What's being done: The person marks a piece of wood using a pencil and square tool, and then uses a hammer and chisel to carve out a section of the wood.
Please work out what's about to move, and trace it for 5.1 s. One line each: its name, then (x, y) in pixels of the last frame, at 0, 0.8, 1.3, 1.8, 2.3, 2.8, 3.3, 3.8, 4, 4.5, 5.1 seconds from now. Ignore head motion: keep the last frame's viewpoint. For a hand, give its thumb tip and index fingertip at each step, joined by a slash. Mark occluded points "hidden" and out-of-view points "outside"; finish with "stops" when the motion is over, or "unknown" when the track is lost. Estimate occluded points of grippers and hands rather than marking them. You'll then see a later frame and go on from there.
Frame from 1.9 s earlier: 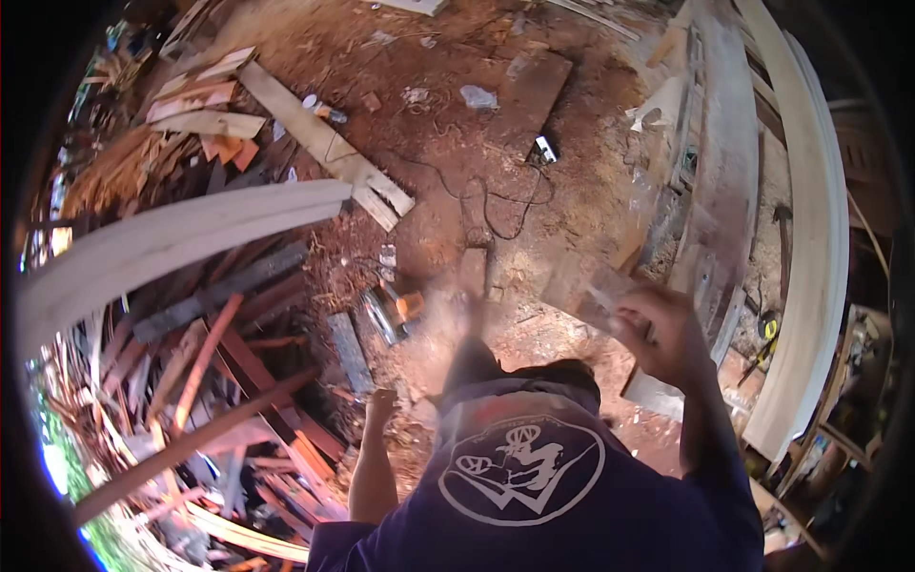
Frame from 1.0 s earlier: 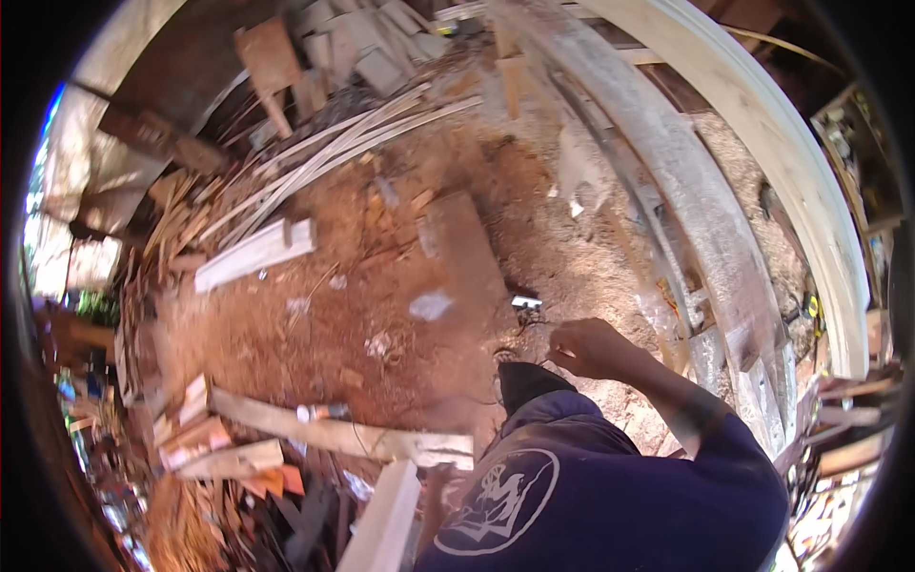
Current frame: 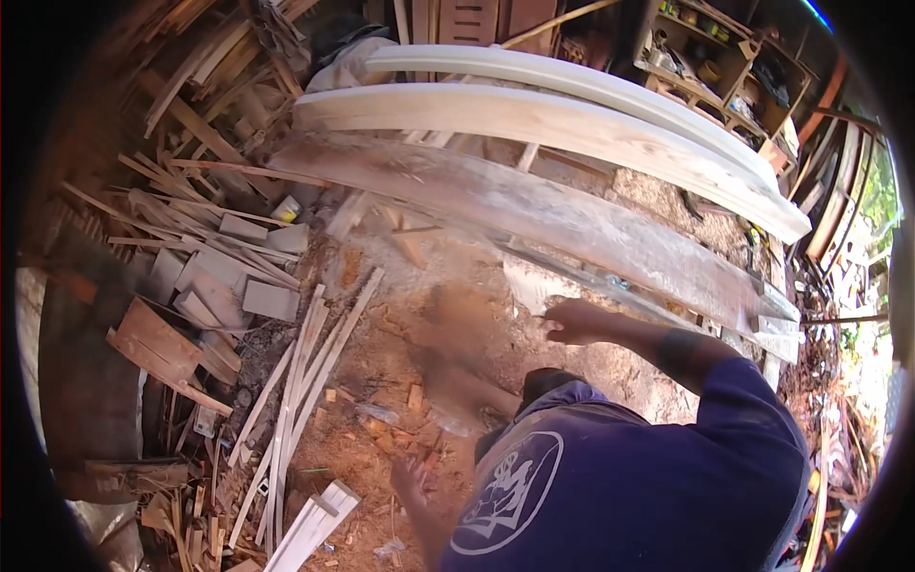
long pale wooden plank: (558, 122) (558, 122) (556, 125) (552, 99) (586, 96) (584, 96) (588, 74) (635, 122) stops
left hand: (402, 461)/(408, 457) (369, 200)/(360, 187) (375, 95)/(375, 105) (417, 59)/(417, 68) (438, 51)/(425, 44) (469, 68)/(477, 47) (474, 71)/(478, 48) (467, 131)/(478, 127) (425, 194)/(432, 194) (410, 304)/(421, 302) (537, 514)/(543, 505)
right hand: (551, 337)/(549, 328) (585, 162)/(573, 163) (591, 155)/(581, 150) (591, 127)/(582, 126) (650, 138)/(652, 146) (666, 126)/(666, 142) (632, 116)/(634, 128) (519, 240)/(517, 254) (470, 366)/(472, 373) (422, 447)/(417, 450) outside

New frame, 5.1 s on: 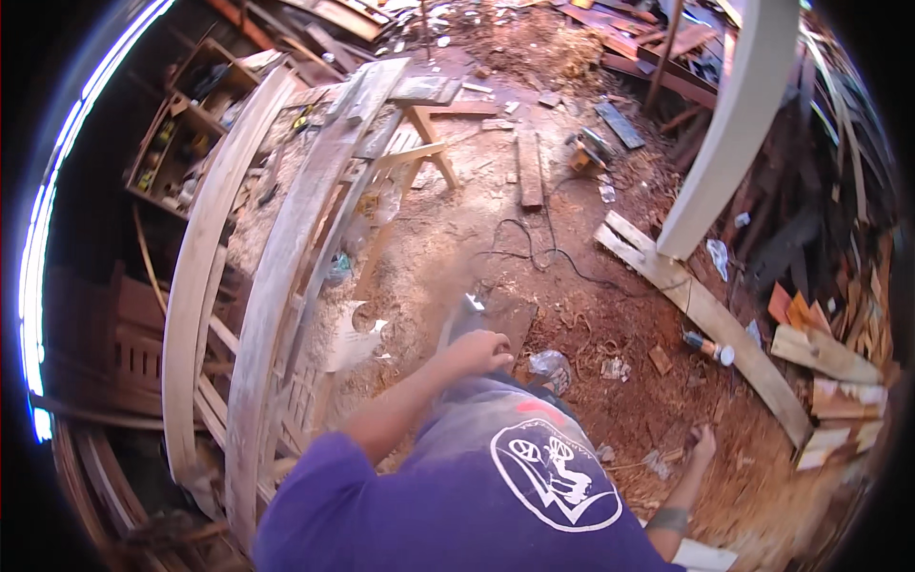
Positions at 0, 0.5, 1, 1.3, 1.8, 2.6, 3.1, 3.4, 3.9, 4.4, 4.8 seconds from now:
weathered plank with two end blocks: (293, 243) (293, 243) (293, 243) (240, 256) (199, 234) (222, 226) (358, 46) stops
left hand: (509, 359)/(506, 349) (479, 326)/(473, 321) (241, 326)/(243, 333) (257, 343)/(255, 358) (212, 328)/(215, 346) (209, 308)/(210, 316) (291, 276)/(291, 273) (371, 274)/(370, 275) (447, 261)/(442, 265) (623, 153)/(617, 153) (683, 106)/(681, 115)
right hand: (704, 426)/(697, 429) (630, 418)/(626, 423) (395, 238)/(399, 244) (320, 229)/(331, 235) (264, 223)/(269, 219) (255, 215)/(260, 220) (371, 288)/(378, 296) (505, 339)/(511, 348) (591, 395)/(585, 400) (739, 326)/(727, 331) (818, 188)/(809, 197)

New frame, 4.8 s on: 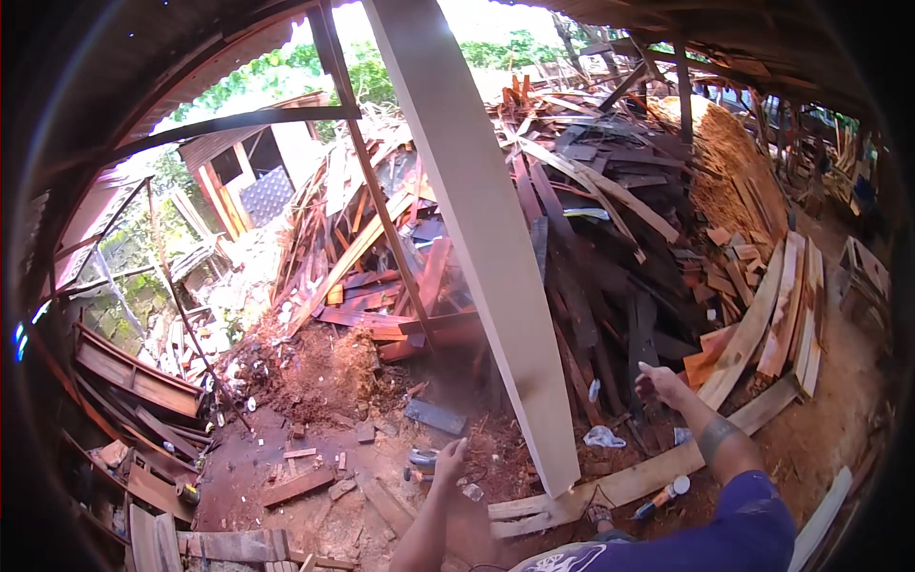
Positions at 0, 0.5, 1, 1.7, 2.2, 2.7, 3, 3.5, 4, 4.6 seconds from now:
thick pale wooden beam: (472, 200) (493, 250) (530, 344) (530, 344) (447, 203) (563, 225) (591, 268) (589, 324) (573, 519) outside
left hand: (471, 437)/(476, 440) (495, 352)/(489, 354) outside (477, 370)/(482, 369) (483, 309)/(487, 307) (546, 362)/(539, 358) (586, 357)/(554, 357) (598, 359)/(563, 373) outside unknown
right hand: (649, 365)/(646, 384) (556, 269)/(553, 276) (670, 363)/(663, 384) (542, 237)/(533, 252) (526, 238)/(525, 248) (596, 219)/(586, 220) (617, 218)/(609, 201) (621, 211)/(602, 201) (631, 376)/(591, 351) outside

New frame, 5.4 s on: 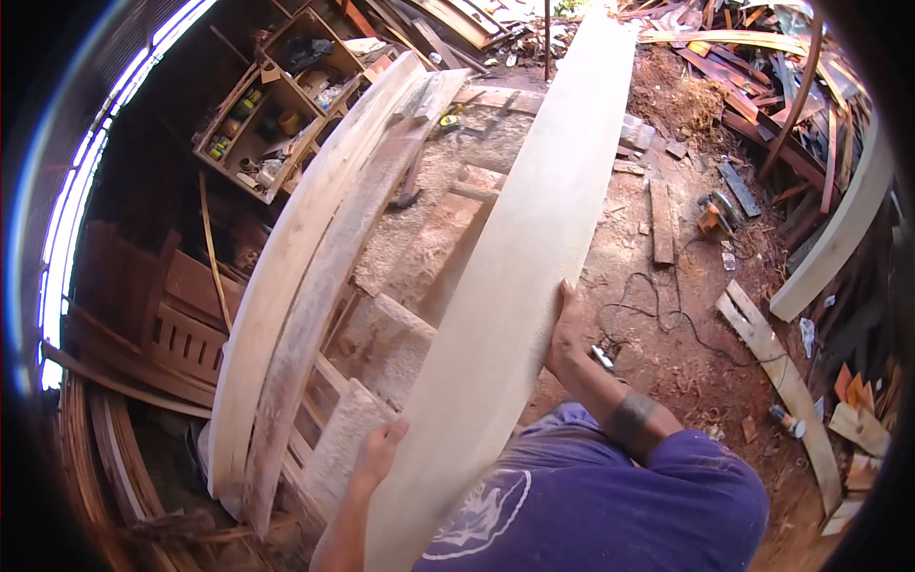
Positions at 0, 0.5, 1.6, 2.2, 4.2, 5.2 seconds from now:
thick pale wooden beam: (508, 307) (438, 303) (476, 180) stops
metal try square: (483, 126) (483, 126) (483, 126) (483, 126) (492, 117) (494, 96)
left hand: (404, 424)/(399, 439) (354, 403)/(367, 406) (585, 308)/(575, 305) (561, 101)/(554, 98) (498, 113)/(495, 109) (511, 86)/(491, 96)
right hand: (565, 284)/(536, 284) (469, 322)/(451, 326) (730, 421)/(727, 423) (725, 254)/(725, 262) (461, 109)/(455, 109) (681, 111)/(680, 112)

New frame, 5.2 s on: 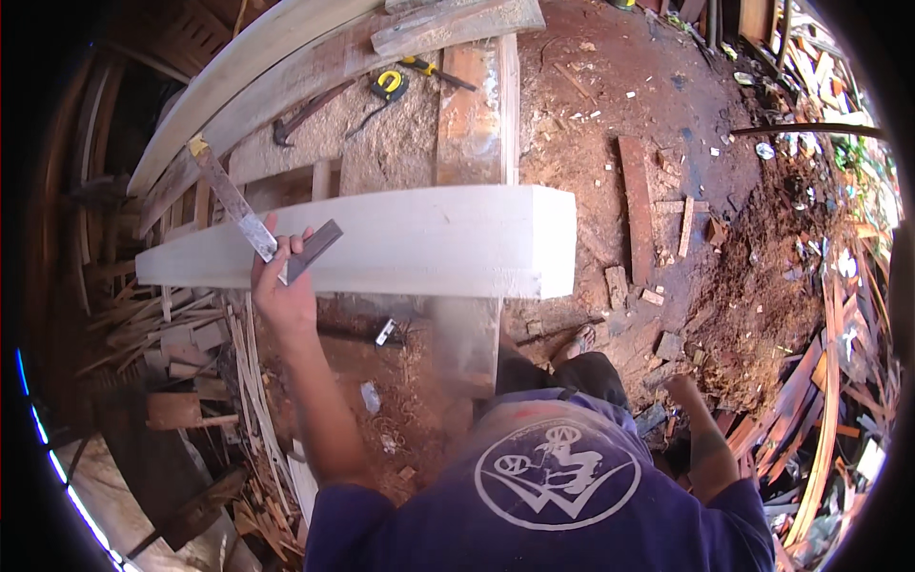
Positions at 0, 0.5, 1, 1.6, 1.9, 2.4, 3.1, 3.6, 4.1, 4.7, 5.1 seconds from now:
weathered plank with two end blocks: (272, 93) (272, 93) (272, 93) (272, 93) (345, 23) (338, 58) (354, 65) (330, 75) (334, 33) (341, 82) (341, 82)
metal try square: (260, 236) (387, 184) (381, 228) (384, 236) stops
blue and white pen: hidden hidden hidden hidden hidden hidden hidden hidden (416, 22) (553, 53) (637, 65)
left hand: (282, 250)/(279, 216) (391, 228)/(377, 213) (394, 241)/(372, 235) (421, 144)/(416, 145) (446, 104)/(439, 116) (403, 110)/(401, 123) (343, 40)/(337, 48) (402, 66)/(399, 75) (391, 9)/(385, 11) (551, 56)/(537, 64) (376, 278)/(367, 244)
right hand: (667, 387)/(668, 384) (702, 370)/(700, 375) (670, 219)/(671, 222) (536, 1)/(536, 22) (513, 17)/(517, 34) (544, 62)/(541, 76) (548, 37)/(534, 57) (564, 73)/(571, 97) (546, 39)/(532, 48) (555, 43)/(555, 65) (626, 53)/(620, 69)

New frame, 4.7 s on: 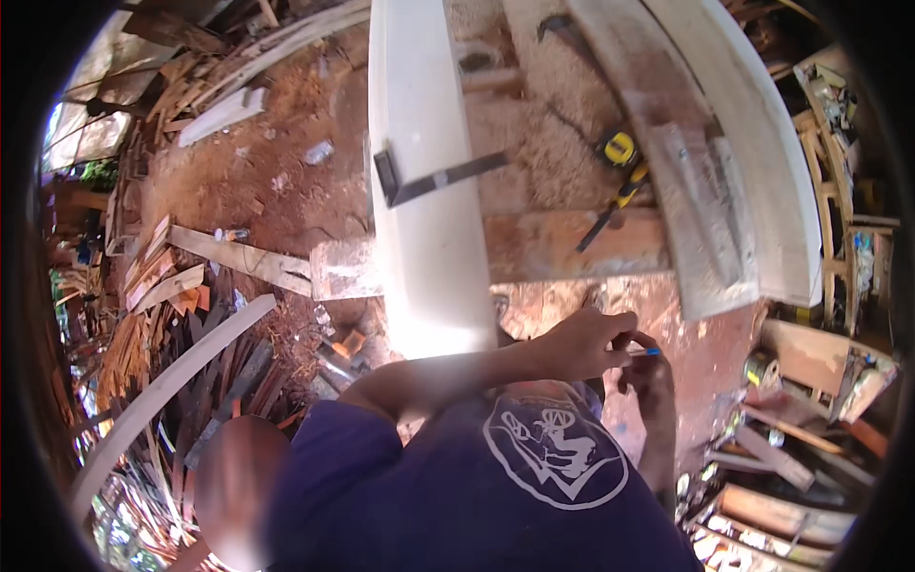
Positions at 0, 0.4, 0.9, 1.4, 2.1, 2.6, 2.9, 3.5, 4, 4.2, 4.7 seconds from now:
metal try square: (429, 182) (429, 182) (440, 178) (435, 305) (454, 315) (451, 318) (454, 316) (453, 318) (456, 318) (458, 317) (465, 318)
blue and white pen: (640, 352) (639, 425) (515, 497) (390, 481) (375, 367) (374, 364) (371, 367) (408, 366) (423, 355) (430, 353) (444, 353)
left hand: (627, 357)/(621, 340) (383, 186)/(413, 171) (388, 183)/(412, 178) (387, 306)/(405, 322) (399, 287)/(423, 316) (401, 292)/(421, 316) (399, 291)/(420, 312) (396, 291)/(420, 316) (397, 297)/(422, 312) stops
right hand: (655, 352)/(636, 345) (652, 416)/(637, 406) (524, 497)/(520, 488) (396, 470)/(392, 464) (377, 361)/(379, 351) (373, 355)/(382, 351) (377, 371)/(382, 352) (413, 361)/(430, 356) (430, 348)/(442, 346) (435, 346)/(447, 345) (450, 346)/(465, 344)

